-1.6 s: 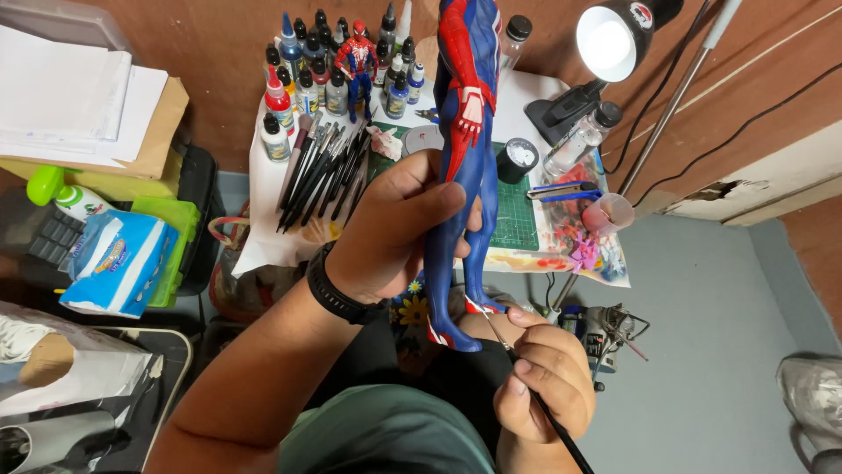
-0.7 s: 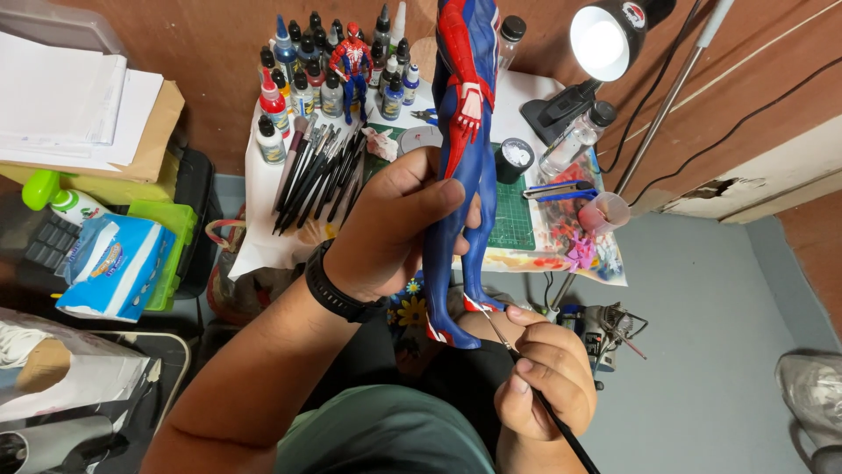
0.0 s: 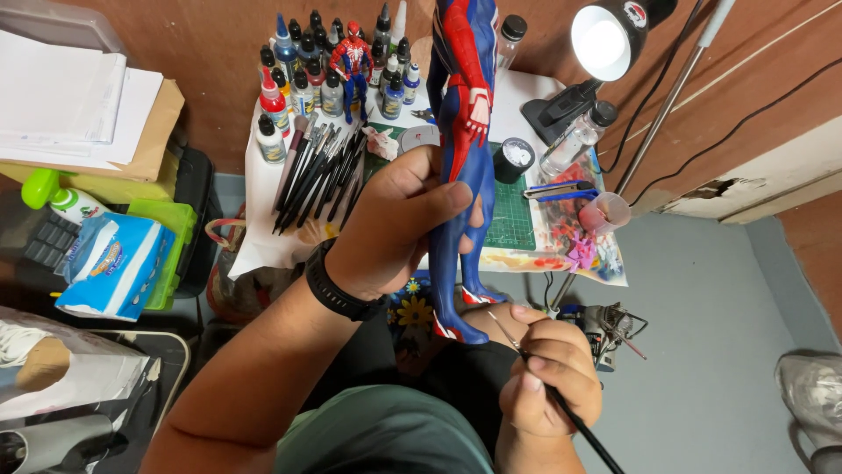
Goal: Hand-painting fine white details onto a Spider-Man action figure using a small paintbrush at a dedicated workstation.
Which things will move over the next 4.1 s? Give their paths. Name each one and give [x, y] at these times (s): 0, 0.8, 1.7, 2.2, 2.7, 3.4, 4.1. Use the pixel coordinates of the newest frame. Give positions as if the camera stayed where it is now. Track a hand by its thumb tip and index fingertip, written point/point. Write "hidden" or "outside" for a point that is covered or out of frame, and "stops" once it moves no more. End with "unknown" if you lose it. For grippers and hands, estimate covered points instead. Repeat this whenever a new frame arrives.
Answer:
large Spider-Man figure: [467, 134] [403, 140] [384, 136] [394, 138] [403, 143] [423, 162] [434, 173]
thin black paintbrush: [558, 398] [575, 196] [611, 335] [588, 378] [582, 384] [582, 395] [577, 399]
left hand: [466, 186]/[468, 185] [434, 201]/[427, 186] [408, 210]/[406, 190] [419, 206]/[419, 198] [425, 211]/[428, 198] [439, 258]/[434, 228] [456, 283]/[440, 242]
right hand: [535, 374]/[537, 368] [554, 186]/[554, 179] [568, 314]/[576, 306] [546, 349]/[555, 346] [541, 348]/[550, 347] [547, 373]/[554, 369] [541, 373]/[545, 372]

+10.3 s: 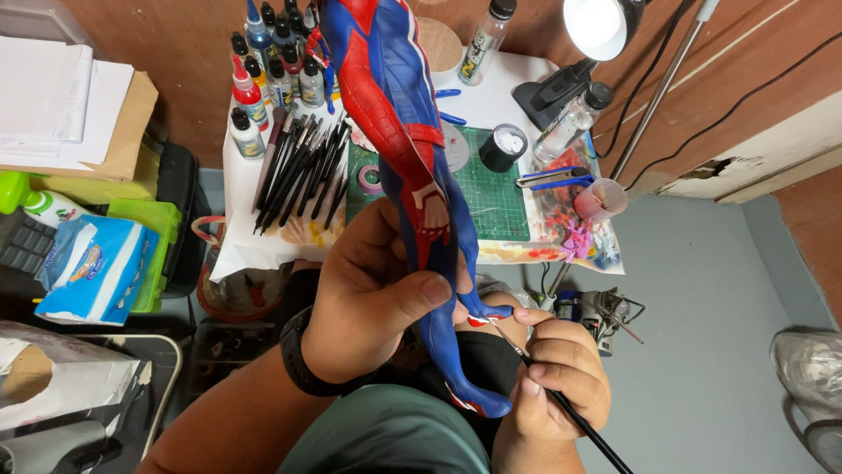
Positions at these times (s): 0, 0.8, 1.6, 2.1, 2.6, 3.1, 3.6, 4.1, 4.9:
large Spider-Man figure: [420, 167] [420, 168] [420, 168] [411, 168] [373, 166] [370, 154] [373, 125] [433, 120] [460, 131]
thin black paintbrush: [564, 404] [564, 404] [570, 405] [606, 406] [583, 185] [571, 168] [614, 370] [574, 403] [551, 412]
left hand: [445, 287]/[426, 252] [444, 286]/[427, 249] [447, 285]/[425, 253] [430, 277]/[421, 242] [398, 243]/[392, 238] [392, 235]/[380, 218] [422, 192]/[400, 190] [475, 191]/[431, 198] [497, 207]/[452, 205]
right hand: [530, 375]/[535, 373] [531, 377]/[535, 373] [534, 377]/[538, 375] [555, 377]/[563, 371] [554, 173]/[554, 168] [542, 160]/[540, 159] [565, 349]/[576, 334] [531, 370]/[540, 366] [519, 381]/[526, 379]

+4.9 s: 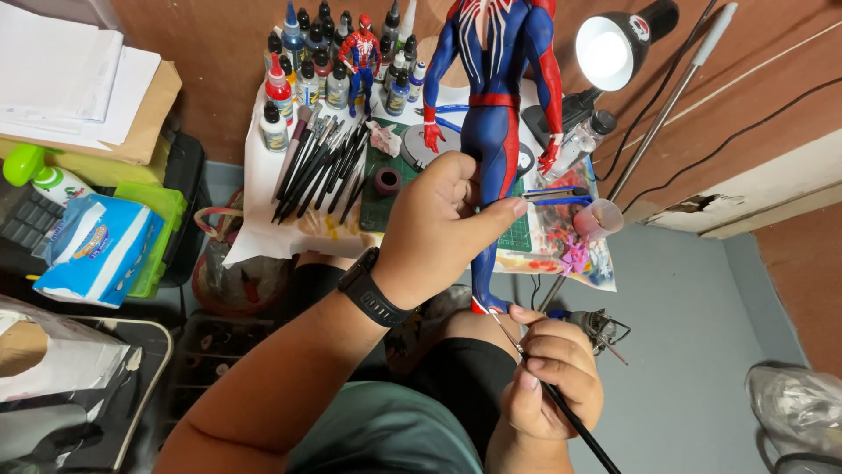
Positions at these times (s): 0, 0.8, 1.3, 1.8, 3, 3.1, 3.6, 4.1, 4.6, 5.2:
large Spider-Man figure: [491, 134] [504, 136] [524, 142] [527, 144] [530, 147] [530, 147] [526, 143] stops
left hand: [519, 206]/[478, 202] [525, 210]/[473, 206] [540, 220]/[493, 211] [540, 222]/[497, 210] [543, 226]/[502, 210] [543, 226]/[500, 211] [541, 220]/[495, 211] stops
right hand: [528, 369]/[534, 369] [536, 368]/[538, 366] [526, 358]/[530, 358] [522, 357]/[527, 355] [518, 354]/[522, 352] [518, 354]/[521, 352] [532, 366]/[540, 364] [524, 366]/[529, 365] stops

